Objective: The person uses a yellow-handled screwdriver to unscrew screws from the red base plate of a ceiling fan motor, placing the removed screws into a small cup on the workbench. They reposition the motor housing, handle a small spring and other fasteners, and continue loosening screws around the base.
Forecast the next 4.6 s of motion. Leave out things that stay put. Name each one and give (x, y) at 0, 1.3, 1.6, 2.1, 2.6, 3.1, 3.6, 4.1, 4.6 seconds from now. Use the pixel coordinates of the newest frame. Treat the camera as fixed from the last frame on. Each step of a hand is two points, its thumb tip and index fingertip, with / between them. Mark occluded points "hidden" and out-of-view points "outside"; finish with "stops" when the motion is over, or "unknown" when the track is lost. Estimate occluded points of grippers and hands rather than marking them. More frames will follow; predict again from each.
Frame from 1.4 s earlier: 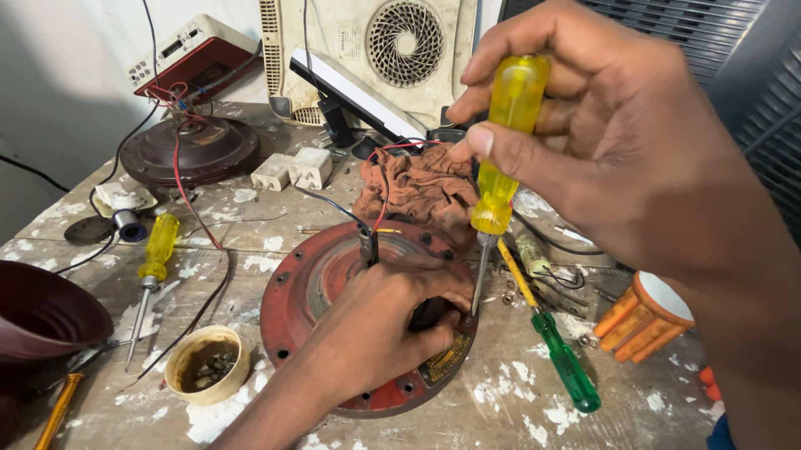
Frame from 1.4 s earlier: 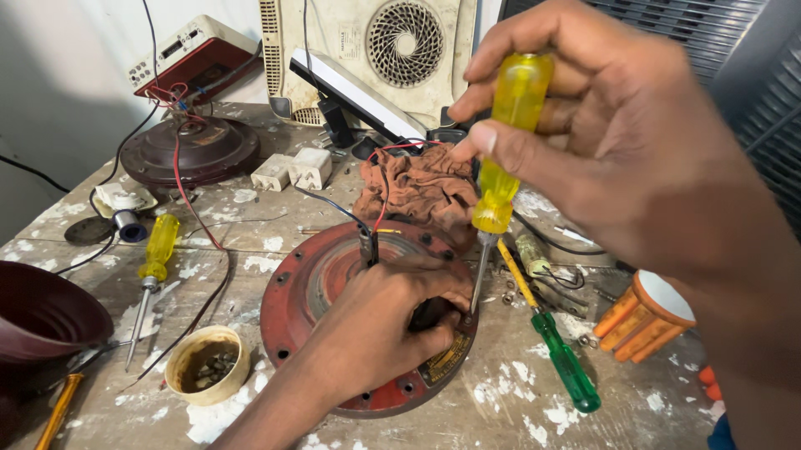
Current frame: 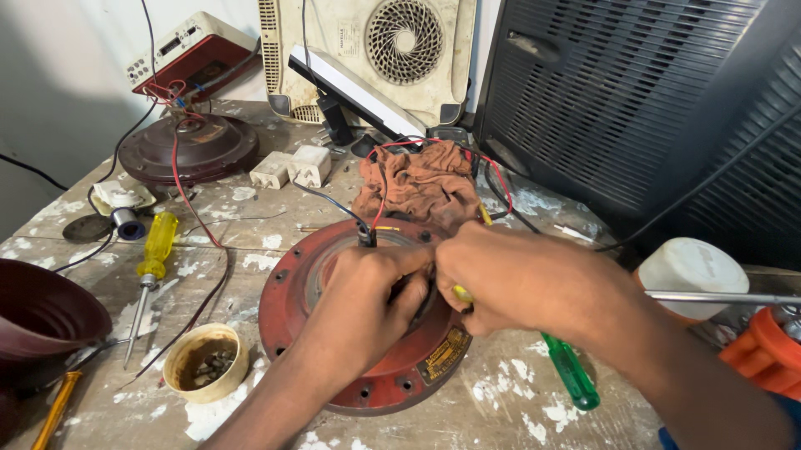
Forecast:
yellow-handled screwdriver: (462, 295) (497, 235) (490, 219) (475, 216) (469, 216) (488, 214) (450, 243) (416, 272) (422, 267)
dark metal screw: hidden (460, 265) (441, 246) (421, 239) (420, 236) (409, 243) (340, 260) (215, 330) hidden
left hand: (418, 284)/(432, 272) (459, 294)/(450, 272) (432, 271)/(437, 247) (412, 260)/(401, 243) (405, 258)/(394, 245) (401, 267)/(389, 238) (335, 287)/(344, 250) (202, 338)/(201, 312) (198, 358)/(200, 328)
right hand: (481, 326)/(473, 309) (472, 286)/(452, 257) (448, 271)/(439, 237) (435, 256)/(422, 223) (426, 271)/(429, 233) (420, 265)/(409, 230) (368, 278)/(356, 232) (378, 296)/(367, 268) (379, 291)/(366, 255)

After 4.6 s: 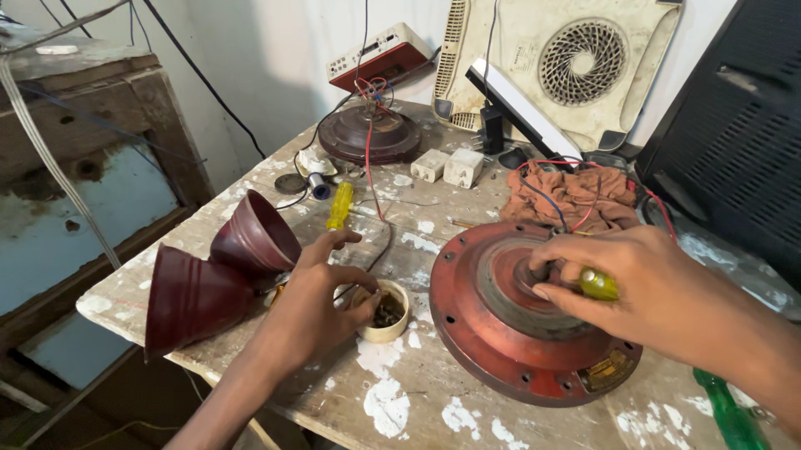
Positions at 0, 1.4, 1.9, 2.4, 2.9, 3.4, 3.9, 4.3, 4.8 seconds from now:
yellow-handled screwdriver: (597, 284) outside outside (770, 169) (766, 171) (766, 170) (740, 167) (729, 162) (714, 158)
left hand: (367, 308)/(372, 284) (581, 282)/(582, 248) (613, 328)/(626, 301) (598, 340)/(621, 327) (499, 220)/(492, 216) (590, 266)/(597, 267) (598, 271)/(602, 271) (598, 273)/(591, 277) (600, 270)/(595, 278)
right hand: (547, 296)/(536, 260) outside outside outside outside outside (757, 85)/outside (731, 98)/(786, 45) (741, 104)/(787, 22)

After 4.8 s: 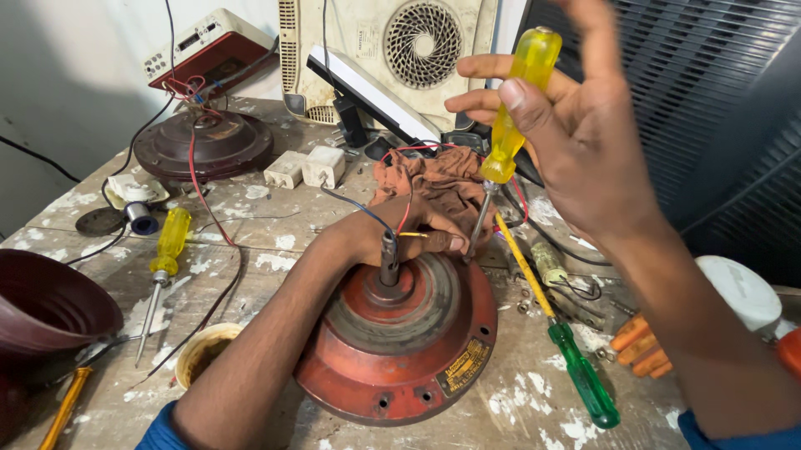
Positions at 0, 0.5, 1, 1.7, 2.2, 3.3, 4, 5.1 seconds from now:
yellow-handled screwdriver: (508, 135) (506, 130) (512, 135) (538, 131) (523, 142) stops
right hand: (513, 85)/(537, 6) (511, 79)/(534, 17) (491, 108)/(532, 18) (519, 129)/(534, 46) (513, 106)/outside (511, 131)/(516, 51) (497, 109)/(524, 36) (513, 112)/(534, 21)

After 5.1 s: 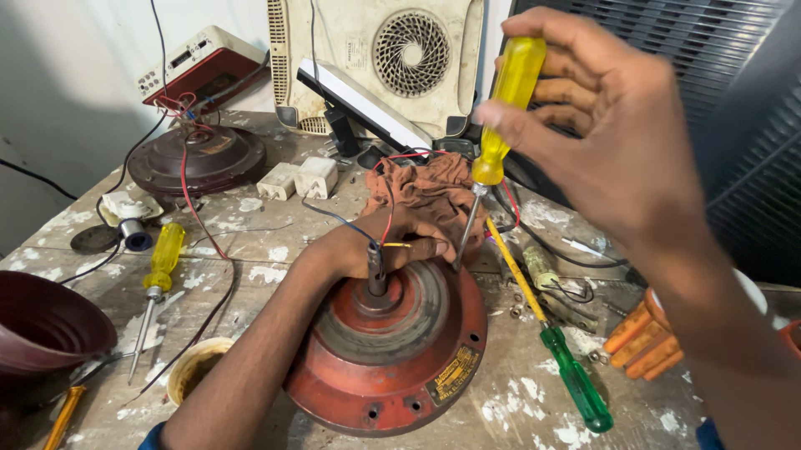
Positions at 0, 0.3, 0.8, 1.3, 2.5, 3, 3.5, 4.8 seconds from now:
yellow-handled screwdriver: (494, 148) (495, 147) (496, 148) (495, 148) (497, 162) (508, 157) stops
left hand: (440, 252)/(449, 259) (441, 251)/(449, 258) (442, 253)/(447, 262) (438, 252)/(448, 260) (441, 270)/(443, 269) (437, 266)/(442, 272) (436, 266)/(441, 269) (443, 267)/(449, 264)
right hand: (487, 118)/(503, 28) (494, 117)/(494, 39) (489, 109)/(505, 37) (481, 108)/(510, 32) (489, 115)/(489, 42) (509, 106)/(514, 25) (492, 119)/(519, 22) (503, 121)/(520, 16)

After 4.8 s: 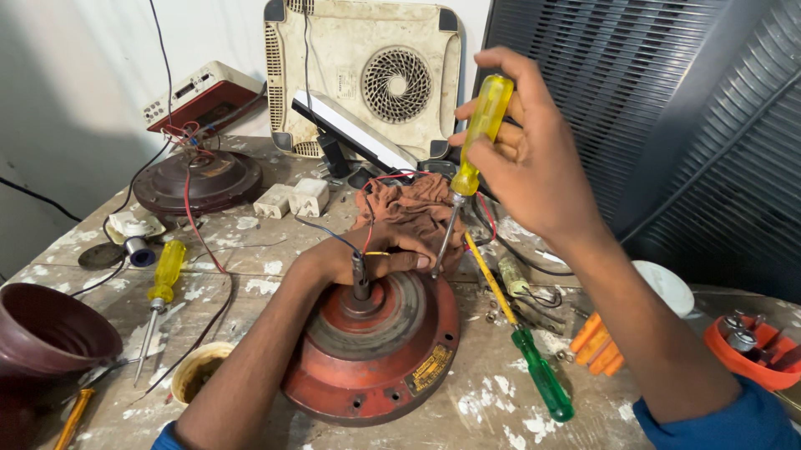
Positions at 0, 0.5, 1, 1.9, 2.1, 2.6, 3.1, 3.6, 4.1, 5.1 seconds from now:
yellow-handled screwdriver: (469, 167) (463, 169) (459, 168) (460, 170) (461, 175) (460, 182) (514, 148) (437, 240) (440, 244) (425, 255)
left hand: (426, 266)/(433, 264) (424, 265)/(430, 266) (424, 264)/(430, 265) (425, 265)/(429, 265) (425, 266)/(429, 266) (424, 266)/(428, 267) (425, 266)/(429, 269) (420, 264)/(425, 264) (419, 266)/(426, 268) (410, 261)/(414, 259)
right hand: (467, 141)/(475, 63) (456, 142)/(466, 60) (453, 144)/(477, 67) (456, 147)/(457, 73) (448, 151)/(459, 79) (461, 156)/(463, 91) (461, 120)/(490, 99) (435, 273)/(443, 246) (434, 275)/(438, 239) (431, 284)/(435, 253)

